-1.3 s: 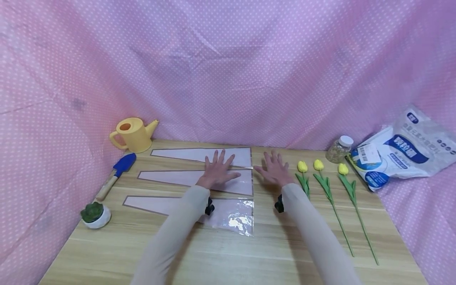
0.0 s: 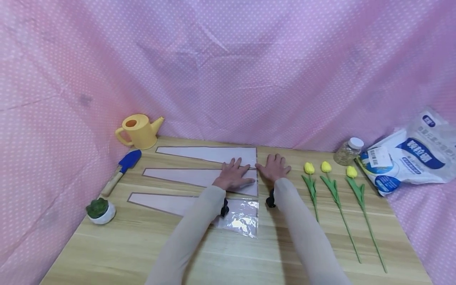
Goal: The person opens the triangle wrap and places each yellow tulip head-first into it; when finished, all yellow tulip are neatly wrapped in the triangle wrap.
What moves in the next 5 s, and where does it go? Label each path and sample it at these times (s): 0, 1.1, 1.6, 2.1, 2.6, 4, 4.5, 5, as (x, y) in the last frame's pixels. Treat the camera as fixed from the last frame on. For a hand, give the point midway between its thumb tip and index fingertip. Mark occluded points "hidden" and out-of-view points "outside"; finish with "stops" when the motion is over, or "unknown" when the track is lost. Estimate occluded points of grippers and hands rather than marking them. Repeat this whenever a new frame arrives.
right hand: (262, 162) (260, 162) (256, 160) (251, 157) (254, 150) (247, 151) (248, 151) (252, 156)

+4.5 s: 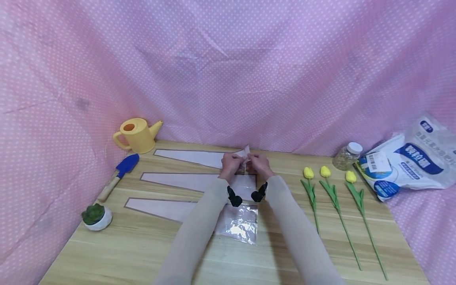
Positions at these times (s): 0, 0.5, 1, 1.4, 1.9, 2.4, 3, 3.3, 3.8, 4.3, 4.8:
right hand: (247, 156) (252, 160) (252, 161) (261, 157) (286, 161) (309, 174) (319, 197) (319, 207) (315, 222) (318, 223) (319, 221)

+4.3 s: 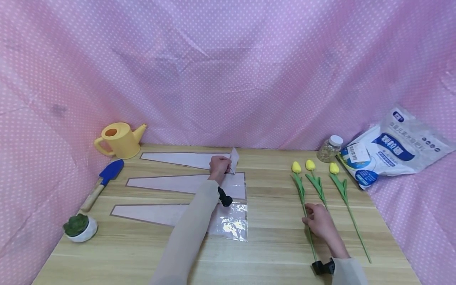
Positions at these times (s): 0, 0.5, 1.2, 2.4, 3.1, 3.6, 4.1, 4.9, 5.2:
yellow tulip with green stem: (304, 207) (305, 206) (301, 200) (314, 190) (311, 182) (305, 176) (302, 170) (292, 160) (287, 158)
right hand: (305, 215) (306, 213) (300, 206) (302, 198) (298, 186) (293, 179) (287, 172) (278, 160) (272, 159)

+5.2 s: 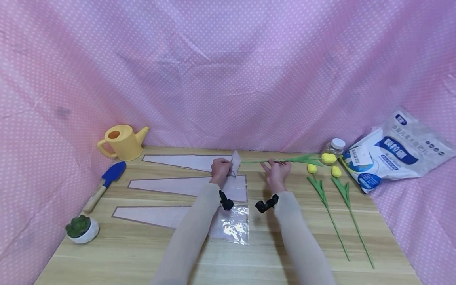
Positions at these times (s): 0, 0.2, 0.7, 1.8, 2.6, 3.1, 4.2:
yellow tulip with green stem: (289, 161) (285, 160) (283, 159) (273, 154) (261, 156) (258, 158) (249, 160)
left hand: (230, 166) (230, 165) (231, 163) (233, 159) (236, 158) (237, 159) (240, 157)
right hand: (274, 162) (270, 161) (269, 159) (271, 152) (266, 152) (268, 153) (264, 154)

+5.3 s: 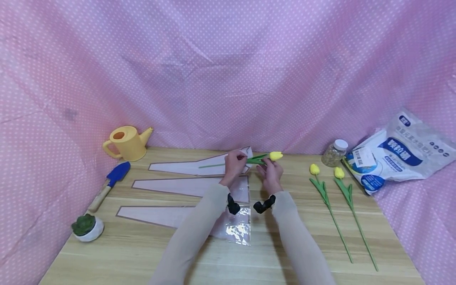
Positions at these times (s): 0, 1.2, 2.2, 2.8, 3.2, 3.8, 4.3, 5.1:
pink triangular flower wrap: (206, 167) (210, 166) (214, 167) (213, 167) (214, 168) stops
yellow tulip with green stem: (244, 162) (237, 163) (240, 164) (236, 166) (233, 167) (232, 166) (232, 167) (227, 167)
left hand: (245, 158) (246, 157) (227, 165) (226, 164) (228, 165) stops
right hand: (264, 158) (258, 159) (263, 160) (273, 160) (272, 160) stops

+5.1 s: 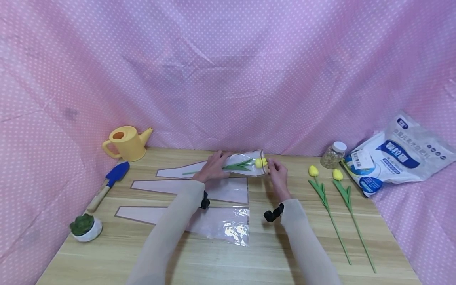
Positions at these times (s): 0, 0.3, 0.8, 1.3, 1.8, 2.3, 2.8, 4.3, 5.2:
pink triangular flower wrap: (216, 168) (215, 168) (215, 168) (216, 167) (214, 166) (209, 164) (204, 162) stops
yellow tulip with green stem: (227, 168) (223, 168) (219, 168) (215, 168) (212, 167) (207, 165) (201, 164) stops
left hand: (229, 164) (228, 163) (229, 163) (231, 163) (227, 163) (221, 161) (216, 160) (218, 168) (233, 207)
right hand: (268, 160) (267, 160) (259, 161) (255, 162) (258, 165) (252, 167) (248, 169) (266, 175) (254, 192)

